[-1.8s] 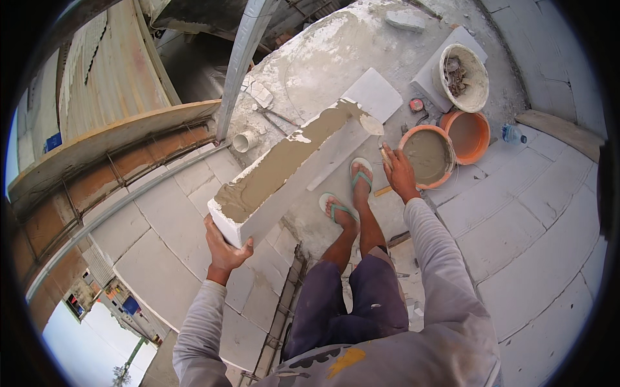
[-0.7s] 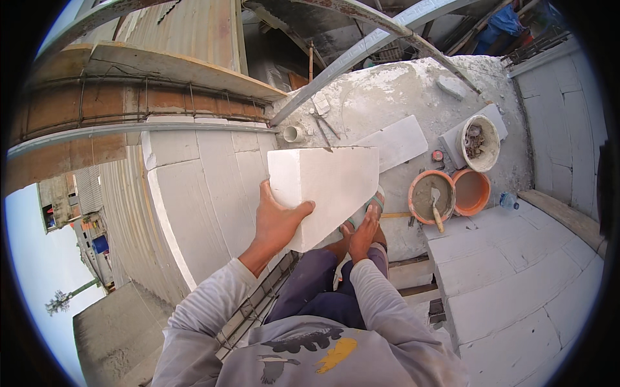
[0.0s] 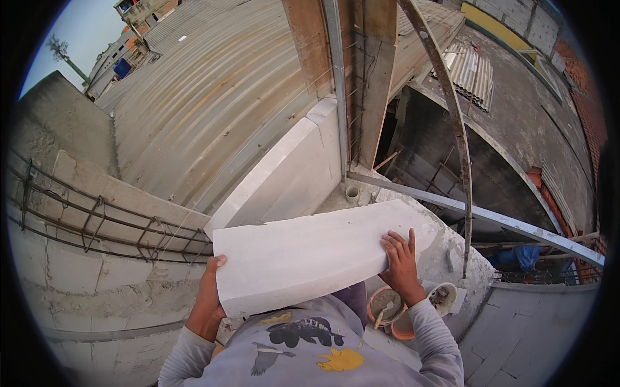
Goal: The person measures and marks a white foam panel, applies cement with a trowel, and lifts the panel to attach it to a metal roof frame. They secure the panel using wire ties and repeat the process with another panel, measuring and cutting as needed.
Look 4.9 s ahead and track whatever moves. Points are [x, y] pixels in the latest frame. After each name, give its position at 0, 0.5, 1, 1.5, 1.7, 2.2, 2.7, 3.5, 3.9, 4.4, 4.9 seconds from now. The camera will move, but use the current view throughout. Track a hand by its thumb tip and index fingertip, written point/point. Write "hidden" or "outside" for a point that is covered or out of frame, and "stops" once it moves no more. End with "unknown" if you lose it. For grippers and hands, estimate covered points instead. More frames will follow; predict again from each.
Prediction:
long white concrete block: [315, 256] [198, 203] [179, 123] [189, 134] [199, 137] [219, 142] [245, 136] [262, 138] [270, 137] [265, 140] [256, 137]
left hand: [222, 256]/[238, 254] [141, 330]/[133, 285] [150, 230]/[136, 236] [153, 224]/[136, 231] [161, 225]/[146, 227] [179, 218]/[163, 215] [208, 202]/[185, 191] [226, 206]/[205, 192] [229, 205]/[208, 189] [221, 201]/[197, 179] [209, 204]/[188, 182]
right hand: [378, 264]/[382, 242] [323, 134]/[263, 80] [249, 42]/[202, 14] [268, 66]/[233, 45] [269, 73]/[236, 54] [278, 88]/[251, 72] [300, 102]/[273, 89] [309, 113]/[283, 100] [312, 114]/[286, 100] [303, 88]/[297, 71] [345, 104]/[348, 95]

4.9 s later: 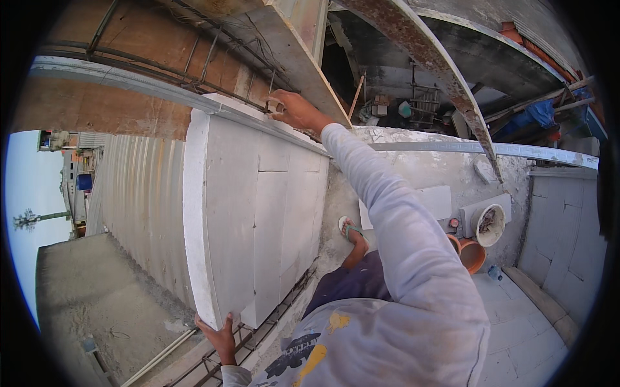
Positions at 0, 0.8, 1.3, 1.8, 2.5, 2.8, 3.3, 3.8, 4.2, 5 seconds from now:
long white concrete block: [215, 218] [222, 215] [249, 214] [276, 201] [276, 202] [270, 205] [256, 209] [235, 211] [223, 214] [222, 211]
left hand: [229, 317]/[199, 311] [236, 320]/[202, 315] [280, 307]/[258, 308] [278, 292]/[275, 286] [279, 294]/[273, 290] [274, 294]/[269, 289] [268, 295]/[263, 291] [261, 298]/[255, 297] [259, 300]/[249, 298] [261, 299]/[248, 297]
right hand: [271, 114]/[266, 99] [269, 117]/[264, 103] [290, 93]/[282, 79] [293, 87]/[284, 75] [289, 88]/[280, 74] [287, 91]/[280, 80] [287, 101]/[282, 89] [272, 112]/[265, 95] [264, 119]/[261, 100] [285, 111]/[278, 99]

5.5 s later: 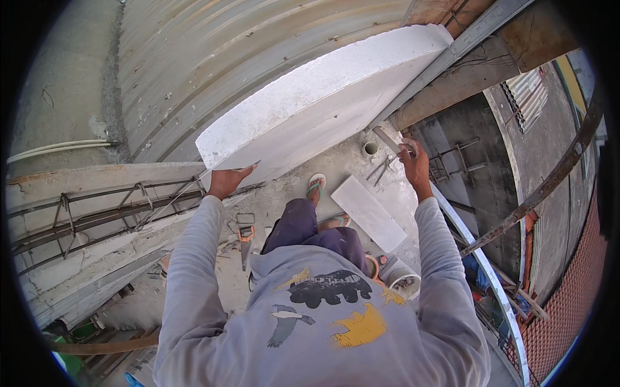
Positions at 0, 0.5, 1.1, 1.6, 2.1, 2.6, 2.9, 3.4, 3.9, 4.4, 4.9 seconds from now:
long white concrete block: [318, 97] [341, 102] [356, 95] [361, 96] [330, 87] [336, 84] stops
thin guide string: hidden [213, 184] [213, 184] [213, 184] [213, 184] hidden hidden hidden hidden [319, 102] [297, 120]
left hand: [255, 168]/[245, 155] [262, 168]/[250, 148] [260, 166]/[252, 150] [261, 166]/[251, 150] [260, 175]/[249, 157] [265, 147]/[267, 120] [281, 120]/[291, 98] [239, 145]/[240, 135] [234, 148]/[230, 134] [212, 175]/[207, 163] [212, 183]/[203, 175]
right hand: [403, 146]/[403, 139] [408, 79]/[405, 98] [227, 64]/[249, 81] [238, 72]/[261, 87] [269, 86]/[293, 109] [390, 214]/[388, 219] [416, 212]/[414, 213] [487, 79]/[486, 73] [460, 61]/[466, 56] [466, 70]/[470, 67] [468, 75]/[469, 73]

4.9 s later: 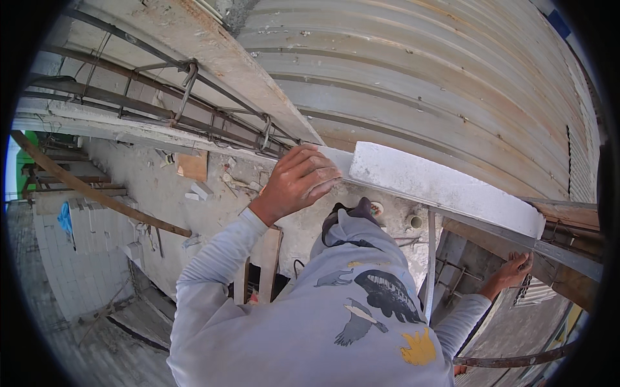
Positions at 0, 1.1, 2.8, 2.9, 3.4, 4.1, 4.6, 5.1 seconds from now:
thin guide string: [436, 206] [541, 252] [577, 241] [577, 243] [584, 265] [586, 263] [583, 262] [580, 255]
left hand: [331, 180]/[336, 173] [528, 229]/[527, 223] [568, 214]/[570, 210] [568, 217]/[571, 213] [579, 258]/[586, 250] [583, 254]/[590, 251] [581, 245]/[588, 232] [578, 220]/[579, 216]
right hand: [528, 253]/[529, 250] [540, 251]/[540, 246] [576, 236]/[572, 231] [577, 237]/[572, 232] [579, 239]/[572, 233] [574, 235]/[579, 227] [577, 243]/[579, 239] [571, 251]/[571, 246]

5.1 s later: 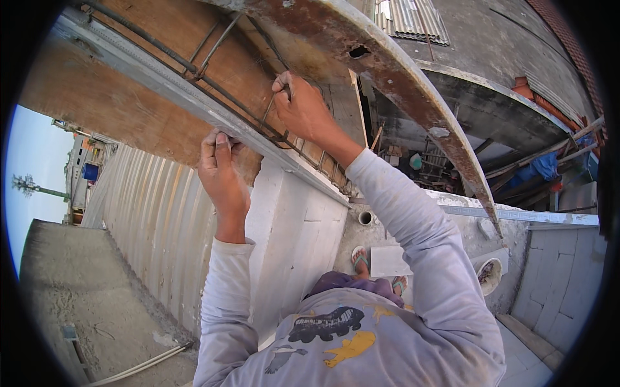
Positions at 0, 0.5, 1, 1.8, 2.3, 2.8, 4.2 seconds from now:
thin guide string: [247, 111] [230, 121] [246, 116] [258, 133] [260, 123] [249, 115] [255, 125]
left hand: [221, 137]/[224, 125] [239, 130]/[239, 124] [236, 119]/[239, 111] [260, 140]/[265, 129] [265, 139]/[262, 132] [251, 128]/[257, 120] [259, 138]/[258, 126]
right hand: [282, 91]/[280, 91] [237, 119]/[236, 105] [258, 111]/[255, 117] [280, 120]/[264, 123] [275, 112]/[263, 113] [262, 101]/[251, 98] [262, 117]/[266, 113]

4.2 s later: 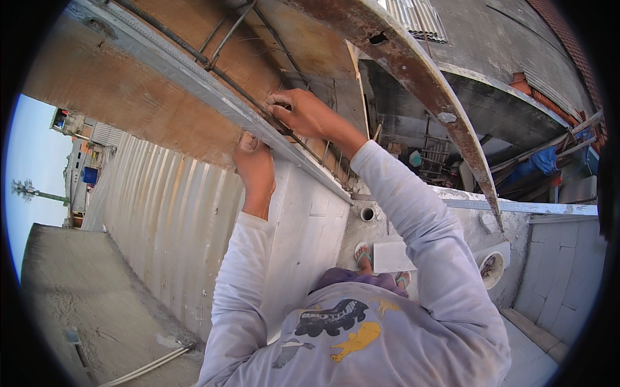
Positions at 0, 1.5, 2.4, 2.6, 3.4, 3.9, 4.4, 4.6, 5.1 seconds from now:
thin guide string: [262, 118] [274, 99] [284, 97] [289, 93] [290, 101] [298, 112] hidden hidden hidden
left hand: [266, 131]/[264, 120] [277, 109]/[286, 107] [281, 109]/[287, 105] [283, 106]/[288, 104] [282, 105]/[288, 103] [277, 113]/[282, 111] [273, 155]/[285, 146] [262, 174]/[278, 161] [375, 222]/[375, 200]
right hand: [270, 110]/[273, 106] [263, 58]/[256, 59] [290, 91]/[277, 84] [304, 87]/[286, 74] [288, 98]/[279, 94] [313, 86]/[309, 91] [305, 79]/[303, 79] [298, 89]/[301, 83] [328, 138]/[335, 144]

